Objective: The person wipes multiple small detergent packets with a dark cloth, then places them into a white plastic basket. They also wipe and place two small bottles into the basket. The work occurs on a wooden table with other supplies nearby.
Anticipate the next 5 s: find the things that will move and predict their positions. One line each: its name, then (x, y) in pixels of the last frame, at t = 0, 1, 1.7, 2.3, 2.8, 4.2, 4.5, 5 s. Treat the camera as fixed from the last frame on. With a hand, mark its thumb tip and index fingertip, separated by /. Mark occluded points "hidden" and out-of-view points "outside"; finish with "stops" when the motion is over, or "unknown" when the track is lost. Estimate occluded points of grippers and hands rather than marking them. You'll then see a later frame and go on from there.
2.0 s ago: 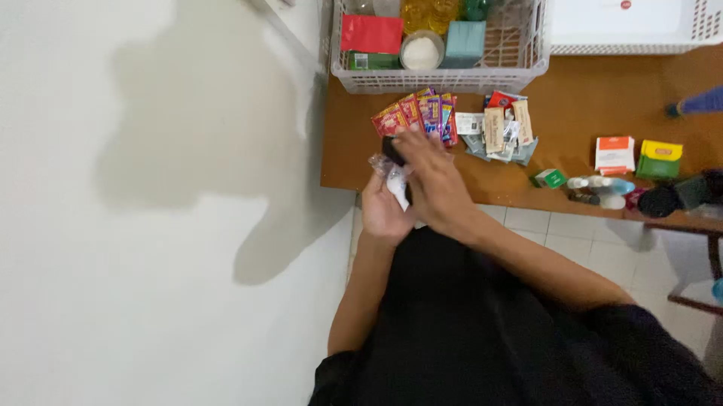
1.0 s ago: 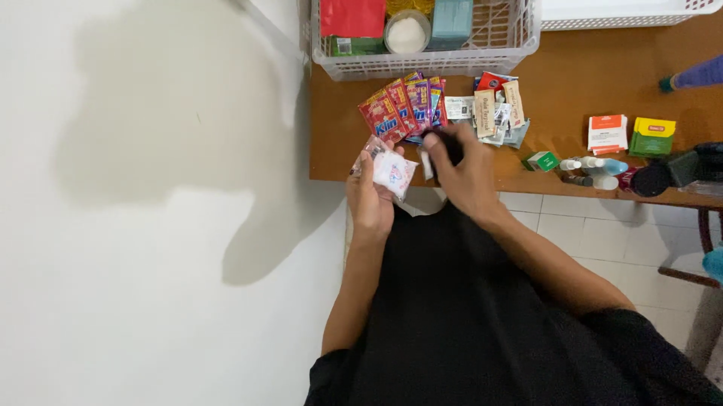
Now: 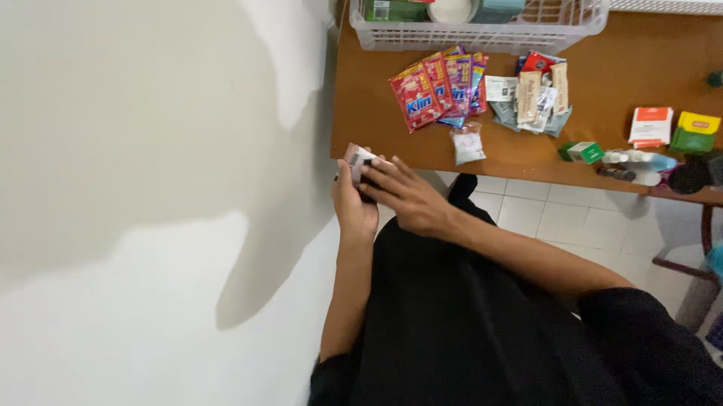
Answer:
dark cloth: (368, 184) (407, 180) (381, 130) (394, 131) stops
small clear packet of white powder: (358, 162) (381, 169) (360, 161) (452, 93) (481, 7) (457, 35) stops
small clear packet of white powder: (468, 144) (468, 144) (468, 144) (468, 144) (468, 144) (468, 144) (468, 144) (480, 159)
left hand: (337, 162)/(358, 150) (356, 143)/(376, 137) (341, 150)/(356, 163) (465, 64)/(470, 64) (453, 31)/(450, 30) (458, 62)/(457, 57) (461, 132)/(456, 130) (480, 163)/(468, 161)
right hand: (397, 200)/(362, 185) (387, 175)/(400, 171) (382, 143)/(380, 123) (476, 62)/(476, 37) outside outside (508, 114)/(509, 106) (488, 161)/(495, 162)

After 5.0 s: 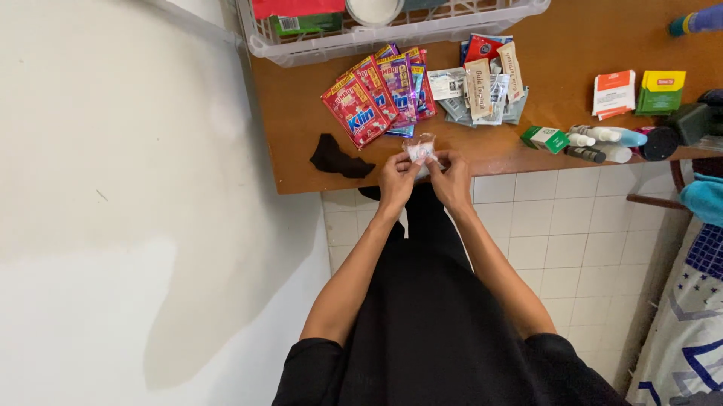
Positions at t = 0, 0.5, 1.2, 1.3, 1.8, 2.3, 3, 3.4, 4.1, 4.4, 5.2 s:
dark cloth: (338, 159) (338, 159) (306, 164) (296, 164) (380, 118) (433, 90) (357, 175) (367, 164) (410, 187) (361, 173) (398, 185)
small clear packet of white powder: (421, 152) (326, 170) (293, 175) (302, 170) (354, 144) (370, 135) (339, 202) (361, 219) (380, 211) (417, 168) (387, 178)
left hand: (421, 159)/(410, 155) (319, 169)/(317, 163) (269, 168)/(287, 154) (285, 163)/(306, 151) (322, 131)/(349, 123) (342, 114)/(372, 101) (306, 178)/(347, 150) (338, 203)/(373, 179) (362, 194)/(379, 178) (347, 186)/(395, 158) (356, 169)/(389, 152)
right hand: (428, 158)/(436, 155) (353, 164)/(357, 154) (306, 165)/(304, 153) (302, 172)/(293, 164) (378, 100)/(364, 79) (444, 67)/(434, 47) (363, 204)/(343, 161) (379, 206)/(370, 163) (408, 203)/(410, 200) (401, 230)/(383, 194) (462, 221)/(429, 199)

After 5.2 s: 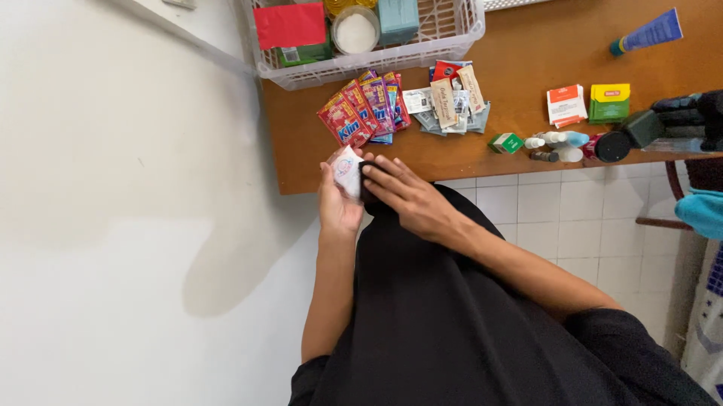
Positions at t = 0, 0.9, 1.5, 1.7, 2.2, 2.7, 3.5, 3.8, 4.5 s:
dark cloth: (371, 187) (406, 140) (429, 141) (429, 141) (429, 141) (429, 141) (429, 141) (417, 138) (389, 134)
small clear packet of white powder: (347, 171) (390, 119) outside (366, 8) (358, 32) (359, 25) hidden hidden hidden
red Klin detergent sachet: (342, 122) (342, 122) (342, 122) (342, 122) (342, 122) (345, 119) (351, 146) (343, 152) (379, 162)
left hand: (319, 163)/(345, 149) (380, 120)/(385, 117) (351, 55)/(345, 49) (350, 93)/(352, 90) (337, 104)/(341, 103) (324, 121)/(317, 116) (318, 126)/(333, 123) (312, 135)/(327, 130) (338, 138)/(377, 121)
right hand: (401, 201)/(368, 180) (406, 116)/(401, 90) outside (383, 1)/outside (369, 25)/(368, 27) (343, 95)/(342, 79) (346, 127)/(346, 130) (408, 154)/(414, 127) (390, 142)/(384, 131)

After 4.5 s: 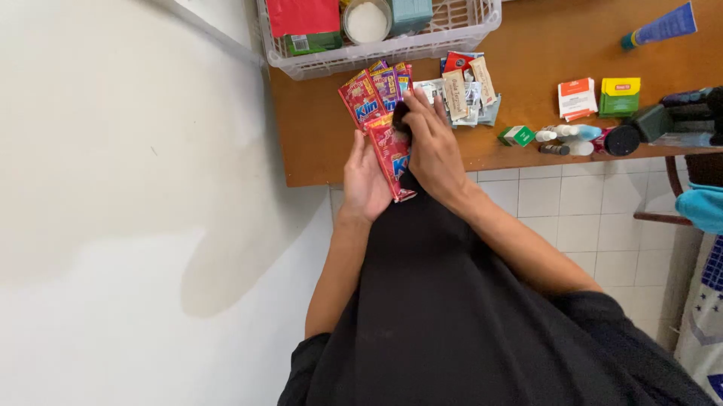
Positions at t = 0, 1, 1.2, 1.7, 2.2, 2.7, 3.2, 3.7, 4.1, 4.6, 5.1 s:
dark cloth: (403, 130) (401, 167) (398, 121) (450, 108) (380, 132) (374, 141) (385, 107) (420, 100) (399, 118) (392, 142) (430, 112)
red Klin detergent sachet: (391, 158) (385, 163) (396, 144) (409, 167) (369, 148) (367, 155) (364, 163) (397, 177) (366, 144) stops
left hand: (355, 131)/(394, 115) (350, 141)/(396, 123) (344, 137)/(399, 123) (371, 139)/(406, 129) (348, 131)/(378, 124) (368, 132)/(386, 107) (357, 117)/(419, 102) (372, 143)/(404, 142) (360, 125)/(421, 104) (345, 119)/(385, 112) (341, 131)/(348, 116)
right hand: (408, 137)/(403, 125) (404, 175)/(388, 143) (394, 174)/(386, 134) (445, 109)/(446, 87) (405, 185)/(370, 153) (391, 178)/(375, 146) (389, 157)/(369, 121) (443, 83)/(441, 61) (387, 161)/(379, 121) (407, 177)/(386, 145) (426, 116)/(428, 96)

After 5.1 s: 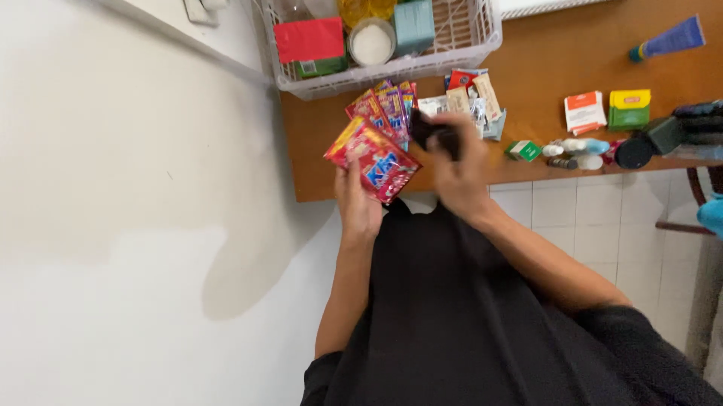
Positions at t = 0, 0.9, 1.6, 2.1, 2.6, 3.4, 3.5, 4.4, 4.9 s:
dark cloth: (435, 135) (409, 165) (422, 158) stops
red Klin detergent sachet: (373, 160) (360, 142) outside outside outside (472, 1) stops
red Klin detergent sachet: (366, 109) (366, 109) (366, 109) (366, 109) (366, 109) (366, 109) (366, 109) (348, 161) (352, 159)
left hand: (349, 155)/(356, 139) (350, 132)/(354, 121) outside outside outside (397, 72)/(400, 67) (372, 110)/(371, 105) (333, 142)/(351, 136) (317, 138)/(353, 129)
right hand: (430, 141)/(432, 122) (401, 182)/(414, 146) outside outside outside (434, 75)/(435, 66) (410, 107)/(410, 96) (370, 155)/(374, 153) (426, 162)/(421, 149)

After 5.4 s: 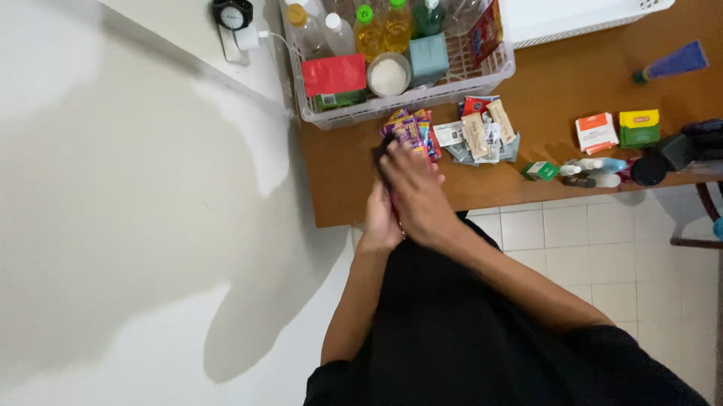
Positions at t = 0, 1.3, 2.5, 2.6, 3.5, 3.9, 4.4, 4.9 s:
dark cloth: (384, 160) hidden (415, 171) (424, 184) (422, 155) (352, 175) (368, 160) (359, 153)
red Klin detergent sachet: (398, 209) (446, 173) (410, 170) (400, 170) (402, 192) (366, 172) (335, 210) (372, 181)
left hand: (373, 168)/(407, 157) (402, 171)/(432, 150) (403, 174)/(433, 141) (395, 172)/(424, 142) (372, 184)/(395, 164) (315, 190)/(350, 168) (308, 203)/(319, 193) (368, 168)/(373, 163)
right hand: (397, 198)/(386, 163) (416, 182)/(412, 142) (421, 216)/(419, 168) (418, 236)/(420, 183) (430, 178)/(427, 154) (375, 217)/(354, 179) (380, 191)/(364, 167) (388, 153)/(388, 129)

